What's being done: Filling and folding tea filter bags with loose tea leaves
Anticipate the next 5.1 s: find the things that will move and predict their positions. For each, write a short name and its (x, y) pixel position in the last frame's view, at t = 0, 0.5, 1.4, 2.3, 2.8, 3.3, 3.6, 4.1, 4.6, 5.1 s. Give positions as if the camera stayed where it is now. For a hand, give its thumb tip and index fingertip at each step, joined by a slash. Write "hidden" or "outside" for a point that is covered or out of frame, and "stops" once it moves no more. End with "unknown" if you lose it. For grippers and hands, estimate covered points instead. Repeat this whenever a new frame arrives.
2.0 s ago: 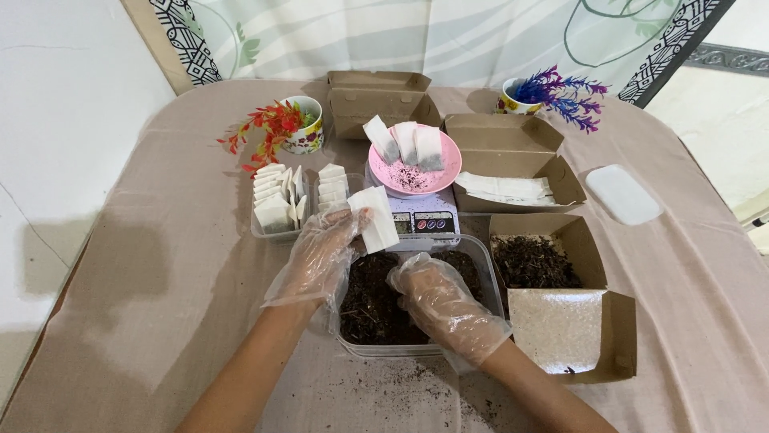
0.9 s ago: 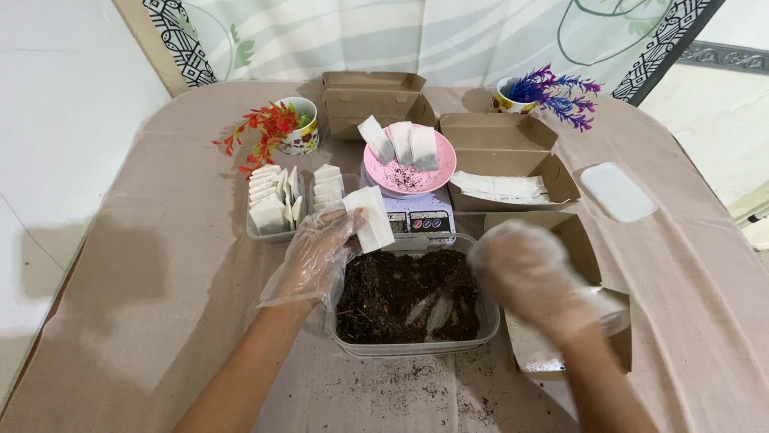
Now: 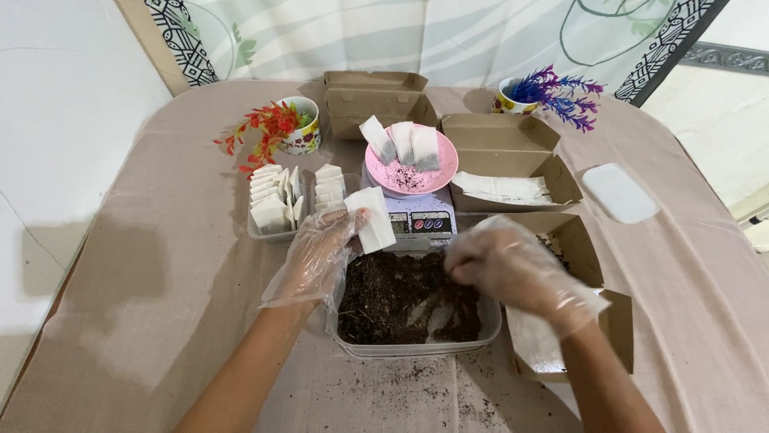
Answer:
white tea filter bag: (371, 219) (371, 219) (393, 234) (429, 260) (429, 256) (433, 243) (426, 242) stops
left hand: (385, 230)/(387, 213) (376, 217)/(378, 213) (394, 224)/(391, 234) (422, 267)/(423, 269) (429, 269)/(421, 264) (415, 258)/(415, 253) (428, 262)/(430, 241) (414, 263)/(417, 239) (426, 262)/(421, 251) (420, 257)/(419, 248)
right hand: (452, 262)/(443, 265) (512, 224)/(508, 244) (432, 258)/(433, 274) (449, 253)/(439, 237) (454, 239)/(449, 244) (453, 229)/(457, 242) (431, 248)/(423, 244) (434, 253)/(429, 249) stops

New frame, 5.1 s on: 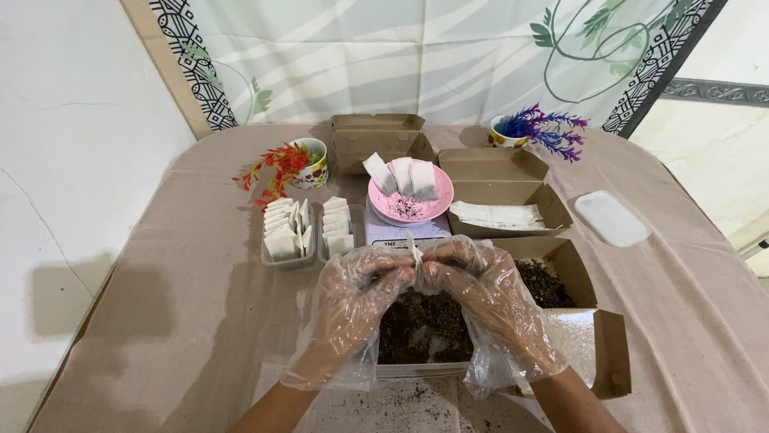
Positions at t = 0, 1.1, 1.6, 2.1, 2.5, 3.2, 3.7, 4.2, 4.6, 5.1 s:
left hand: (412, 272)/(412, 265) (416, 275)/(416, 262) (416, 273)/(414, 269) (412, 271)/(413, 263) (411, 271)/(413, 263) (410, 271)/(411, 265) (423, 279)/(419, 268) (392, 268)/(413, 268) (415, 274)/(412, 267) (409, 268)/(414, 265)

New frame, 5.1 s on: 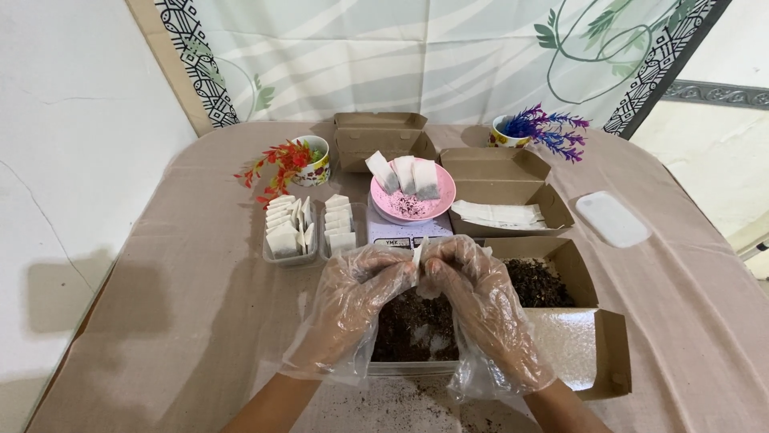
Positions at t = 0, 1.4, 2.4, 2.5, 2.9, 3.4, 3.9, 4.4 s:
white tea filter bag: (418, 257) (414, 261) (410, 274) (410, 274) (412, 295) (413, 280) (423, 267) (418, 260)
left hand: (411, 267)/(416, 264) (400, 267)/(409, 267) (414, 274)/(407, 271) (416, 275)/(409, 274) (406, 276)/(406, 283) (421, 276)/(414, 272) (413, 276)/(411, 270) (421, 272)/(410, 266)
right hand: (428, 262)/(424, 264) (410, 282)/(421, 272) (444, 273)/(430, 261) (423, 267)/(415, 267) (418, 289)/(411, 265) (413, 266)/(421, 267) (434, 269)/(444, 265) (411, 283)/(428, 267)

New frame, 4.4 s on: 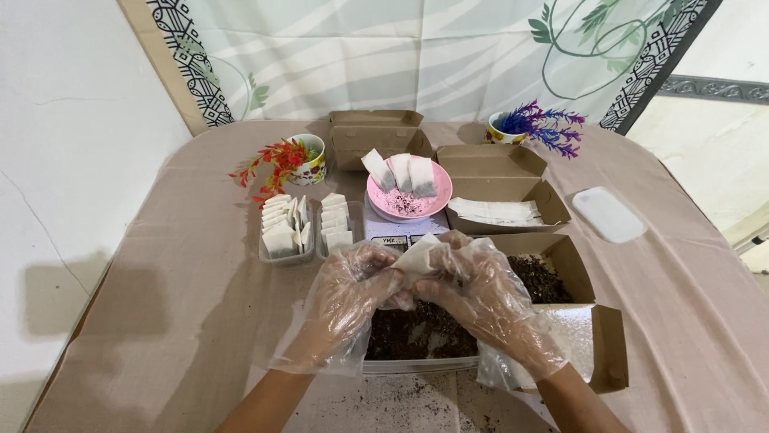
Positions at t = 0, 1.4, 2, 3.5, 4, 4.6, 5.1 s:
white tea filter bag: (417, 257) (410, 254) (408, 249) (401, 249) (413, 263) (419, 265) (406, 250)
left hand: (420, 270)/(408, 264) (393, 256)/(399, 249) (390, 255)/(398, 248) (374, 247)/(383, 248) (405, 263)/(408, 262) (400, 267)/(410, 261) (387, 257)/(391, 252)
right hand: (409, 281)/(427, 265) (444, 284)/(453, 271) (481, 292)/(486, 288) (435, 294)/(424, 283) (432, 254)/(422, 244) (453, 246)/(435, 248) (415, 324)/(426, 300)

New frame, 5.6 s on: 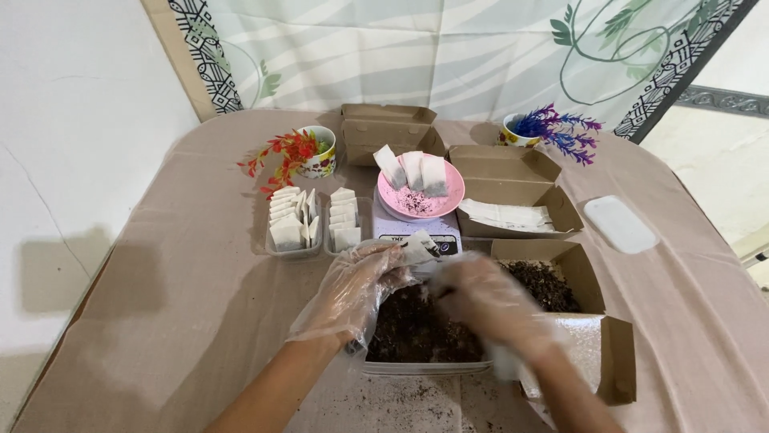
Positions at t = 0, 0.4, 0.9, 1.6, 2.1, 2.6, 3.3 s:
white tea filter bag: (417, 249) (435, 266) (435, 261) (445, 264) (434, 252) (423, 255) (428, 256)
left hand: (398, 251)/(401, 248) (420, 265)/(420, 264) (414, 262)/(416, 261) (416, 279)/(426, 272) (424, 286)/(425, 270) (432, 277)/(432, 266) (426, 274)/(428, 271)
right hand: (444, 300)/(432, 289) (467, 266)/(451, 260) (471, 269)/(458, 255) (453, 275)/(456, 260) (447, 292)/(440, 279) (450, 288)/(431, 283) (429, 276)/(427, 264)

